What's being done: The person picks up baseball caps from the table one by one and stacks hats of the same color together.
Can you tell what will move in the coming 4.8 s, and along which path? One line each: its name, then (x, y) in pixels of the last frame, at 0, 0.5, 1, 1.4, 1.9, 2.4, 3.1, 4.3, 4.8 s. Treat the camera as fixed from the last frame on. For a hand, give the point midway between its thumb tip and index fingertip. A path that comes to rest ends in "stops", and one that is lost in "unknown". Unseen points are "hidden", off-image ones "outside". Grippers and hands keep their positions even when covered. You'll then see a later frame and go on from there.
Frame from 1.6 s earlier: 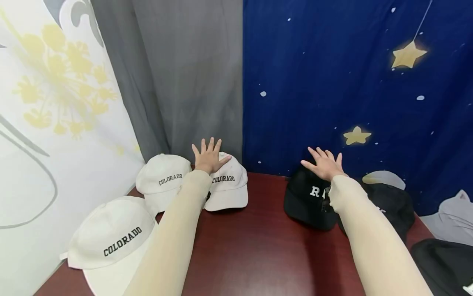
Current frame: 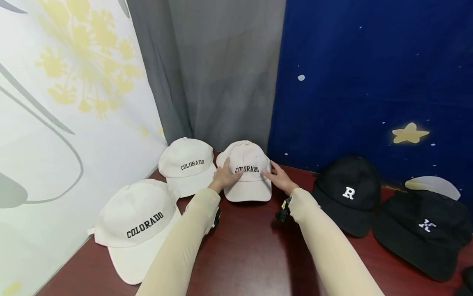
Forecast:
pale pinkish-white COLORADO cap: (247, 170) (247, 171) (251, 175) (258, 181) (266, 190) (273, 211) (277, 239) (275, 241) (273, 242)
left hand: (230, 165) (234, 163) (237, 167) (242, 172) (250, 178) (256, 197) (257, 223) (250, 222) (231, 192)
right hand: (264, 165) (262, 165) (266, 170) (274, 175) (284, 185) (293, 205) (297, 231) (298, 232) (292, 199)

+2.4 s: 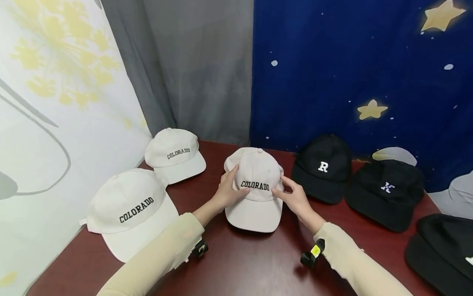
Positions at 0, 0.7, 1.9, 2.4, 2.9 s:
pale pinkish-white COLORADO cap: (255, 187) (259, 210) (258, 212) stops
left hand: (239, 177) (241, 200) (235, 199) (216, 173) (207, 160)
right hand: (273, 182) (277, 204) (279, 204) (271, 175) (243, 153)

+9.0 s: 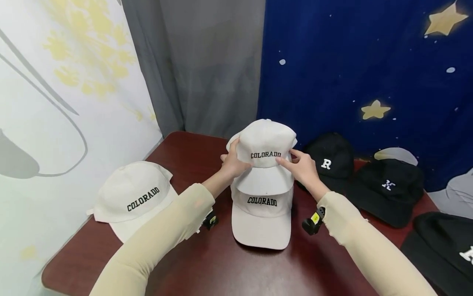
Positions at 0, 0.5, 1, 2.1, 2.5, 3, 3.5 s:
white COLORADO cap: (265, 156) (267, 173) (267, 186) (262, 199) (262, 200) (262, 198) (260, 201)
left hand: (241, 152) (244, 169) (244, 180) (241, 194) (241, 195) (237, 191) (223, 177)
right hand: (280, 153) (283, 171) (281, 188) (279, 205) (280, 206) (289, 186) (256, 165)

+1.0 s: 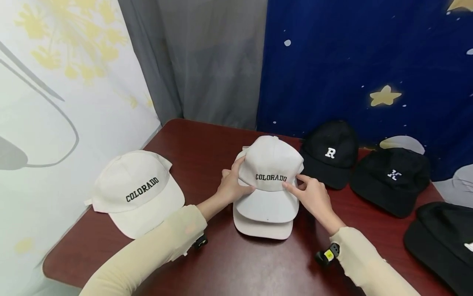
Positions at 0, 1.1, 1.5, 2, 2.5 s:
white COLORADO cap: (270, 178) (265, 192) (265, 193) (265, 192) (262, 195)
left hand: (245, 172) (243, 186) (243, 187) (239, 184) (224, 170)
right hand: (284, 180) (281, 197) (283, 198) (292, 179) (259, 157)

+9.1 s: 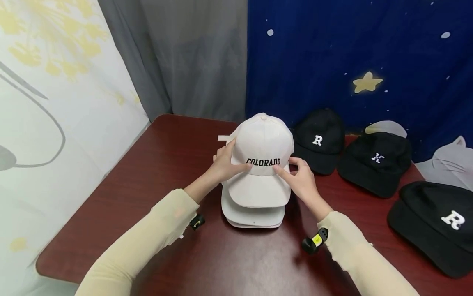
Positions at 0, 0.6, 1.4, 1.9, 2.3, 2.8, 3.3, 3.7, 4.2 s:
cream-white COLORADO cap: (261, 161) (258, 172) (256, 174) (257, 174) (260, 178) stops
left hand: (239, 150) (237, 161) (237, 166) (244, 149) (262, 135) (282, 127) (296, 123) (304, 122) (309, 110)
right hand: (277, 162) (274, 176) (273, 181) (281, 170) (290, 164) (311, 154) (336, 146) (348, 139) (349, 137)

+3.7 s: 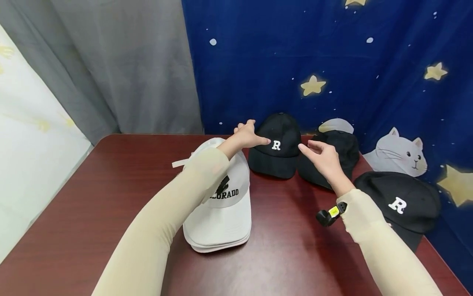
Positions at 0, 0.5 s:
left hand: (258, 130) (261, 118)

